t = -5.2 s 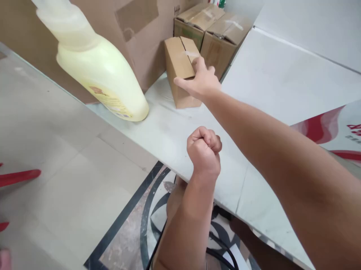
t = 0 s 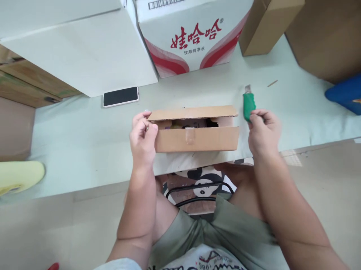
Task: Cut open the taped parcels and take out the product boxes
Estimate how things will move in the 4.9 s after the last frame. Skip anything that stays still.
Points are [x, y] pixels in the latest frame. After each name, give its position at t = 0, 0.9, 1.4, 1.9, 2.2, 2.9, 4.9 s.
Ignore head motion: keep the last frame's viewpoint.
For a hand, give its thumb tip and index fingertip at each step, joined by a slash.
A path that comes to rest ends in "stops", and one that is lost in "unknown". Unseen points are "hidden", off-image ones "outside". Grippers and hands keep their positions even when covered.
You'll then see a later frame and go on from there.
small plain brown cardboard parcel: [193, 130] [193, 133] [203, 130] [197, 143] [195, 147] [191, 148] [165, 221]
green utility knife: [249, 104] [226, 94] stops
pink cartoon product box: hidden [188, 137] [188, 137] [188, 137] [188, 141] [197, 135] [225, 66]
left hand: [156, 125]/[151, 133] [138, 152]/[155, 142] [146, 151]/[152, 141] [161, 160]/[163, 147] [166, 163]/[162, 154] [175, 192]/[153, 141] unknown
right hand: [249, 116]/[249, 114] [250, 141]/[212, 133] [264, 132]/[242, 129] unknown

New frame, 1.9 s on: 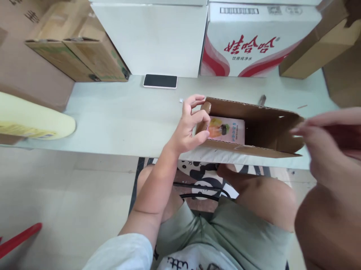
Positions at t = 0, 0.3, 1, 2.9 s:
small plain brown cardboard parcel: [248, 129] [245, 132] [256, 127] [262, 160]
pink cartoon product box: [226, 130] [222, 132] [232, 129] [304, 69]
left hand: [211, 136]/[206, 129] [210, 142]/[205, 134] [216, 167]/[218, 115] [320, 119]/outside

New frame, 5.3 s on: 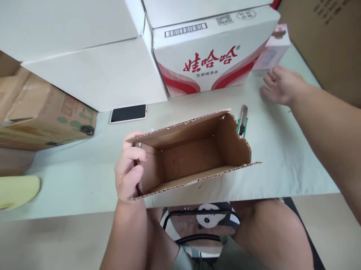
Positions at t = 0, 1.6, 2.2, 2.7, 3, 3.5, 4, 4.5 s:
brown cardboard parcel with green print: [54, 109] [54, 109] [54, 109] [52, 110] [55, 108] [52, 108] [61, 108] [62, 125]
left hand: [141, 172]/[143, 165] [142, 159]/[156, 157] [70, 180]/[96, 181] [24, 189]/[59, 185] [22, 193]/[57, 189] [17, 199]/[52, 195] [9, 204]/[42, 198] outside/[17, 222]
right hand: [267, 72]/[267, 69] [267, 93]/[275, 85] [118, 136]/[116, 120] [42, 144]/[28, 132] [30, 147]/[37, 129] [40, 146]/[20, 126] [40, 153]/[21, 128] [57, 178]/[34, 161]

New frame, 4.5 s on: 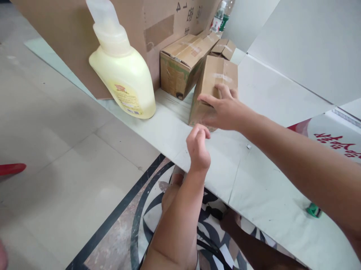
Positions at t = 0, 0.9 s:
brown cardboard parcel with green print: [214, 90] [289, 180]
left hand: [201, 126]/[208, 139] [272, 151]/[272, 143]

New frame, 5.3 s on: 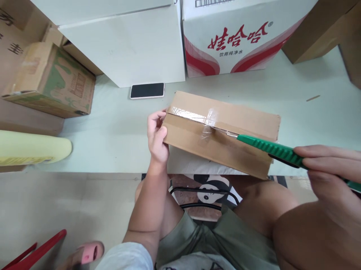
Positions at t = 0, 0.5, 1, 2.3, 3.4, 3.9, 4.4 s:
brown cardboard parcel with green print: [220, 133] [221, 133] [221, 142] [242, 159] [252, 149] [252, 171] [234, 170]
white Super Meal product box: hidden hidden [241, 151] [241, 151] [241, 151] [241, 151] [233, 147]
left hand: [165, 129]/[165, 117] [165, 131]/[168, 114] [157, 165]/[174, 141] [208, 231]/[225, 185] [178, 186]/[169, 181] [175, 193]/[174, 190] [176, 194]/[176, 195]

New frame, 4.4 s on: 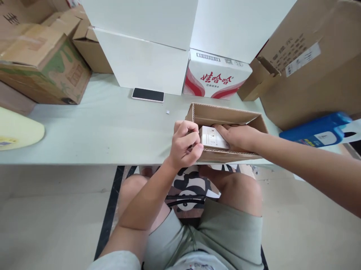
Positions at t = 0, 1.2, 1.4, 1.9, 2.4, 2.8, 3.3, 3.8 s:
brown cardboard parcel with green print: [226, 133] [209, 114] stops
white Super Meal product box: [217, 138] [267, 97] [273, 89] [233, 45] [242, 60] [272, 120] [271, 135] [270, 135]
left hand: [199, 142]/[194, 149] [233, 142]/[216, 93] [242, 83]/[235, 50] [212, 29]/[211, 37] [212, 41]/[211, 42] [169, 96]/[169, 91] [149, 141]/[149, 143] [144, 140]/[145, 144]
right hand: [223, 149]/[214, 128] [255, 126]/[270, 103] [247, 125]/[257, 100] unknown

